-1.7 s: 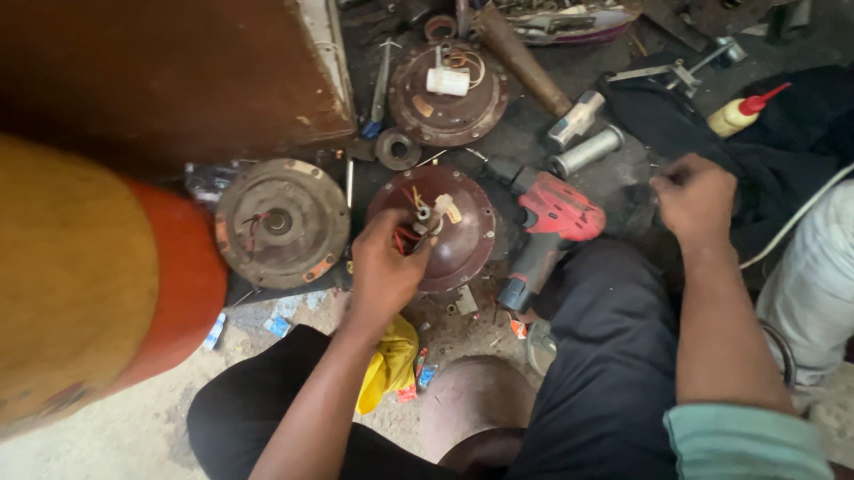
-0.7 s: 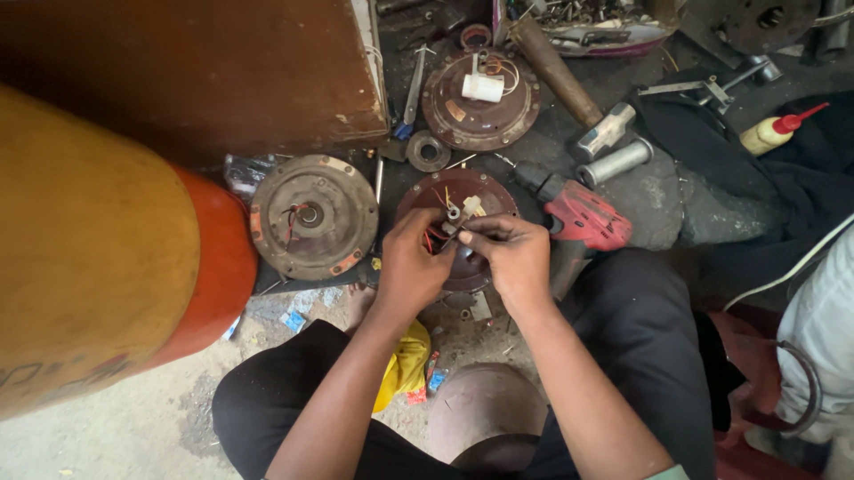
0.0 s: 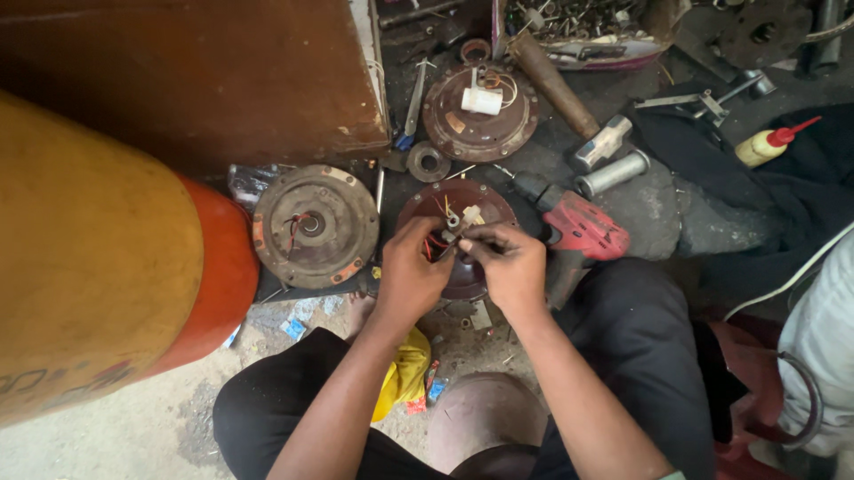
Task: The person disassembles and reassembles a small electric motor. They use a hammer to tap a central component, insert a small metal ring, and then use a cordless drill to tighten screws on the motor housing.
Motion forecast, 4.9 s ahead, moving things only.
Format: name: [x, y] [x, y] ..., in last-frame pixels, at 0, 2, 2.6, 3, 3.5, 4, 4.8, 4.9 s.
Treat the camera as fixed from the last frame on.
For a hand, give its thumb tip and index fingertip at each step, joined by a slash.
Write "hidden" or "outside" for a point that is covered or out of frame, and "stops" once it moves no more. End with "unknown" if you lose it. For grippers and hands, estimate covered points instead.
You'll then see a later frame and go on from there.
left hand: [450, 248]/[442, 223] outside [512, 83]/[542, 61] [319, 264]/[323, 254] outside outside unknown
right hand: [463, 243]/[466, 234] [445, 259]/[460, 213] [459, 245]/[464, 228] [464, 233]/[468, 226] stops

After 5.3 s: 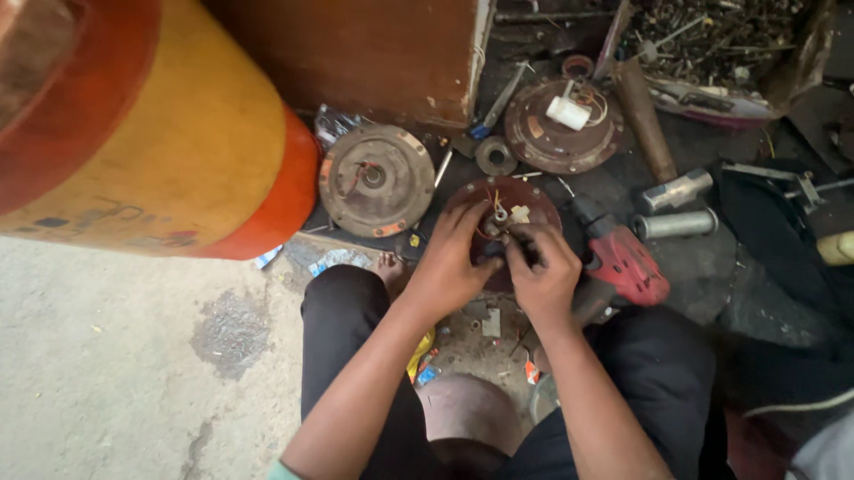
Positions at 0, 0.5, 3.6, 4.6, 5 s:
red cordless drill: [622, 268] [622, 268] [633, 268] [590, 350] [591, 346]
left hand: [489, 260]/[484, 201] [493, 241]/[492, 207] [232, 116]/outside [499, 232]/[495, 198] [500, 233]/[496, 201]
right hand: [511, 239]/[518, 228] [508, 236]/[513, 226] [595, 280]/[593, 273] [542, 357]/[572, 318] [542, 358]/[571, 315]

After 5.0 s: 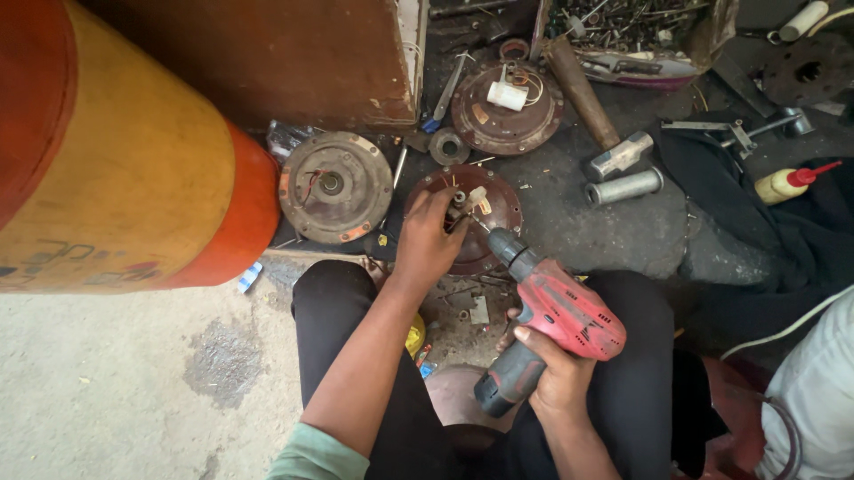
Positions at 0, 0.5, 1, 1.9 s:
red cordless drill: [560, 313] [563, 306] [564, 301] [561, 294]
right hand: [519, 333]/[542, 288] [528, 323]/[549, 288] [524, 327]/[539, 280] [539, 300]/[540, 274]

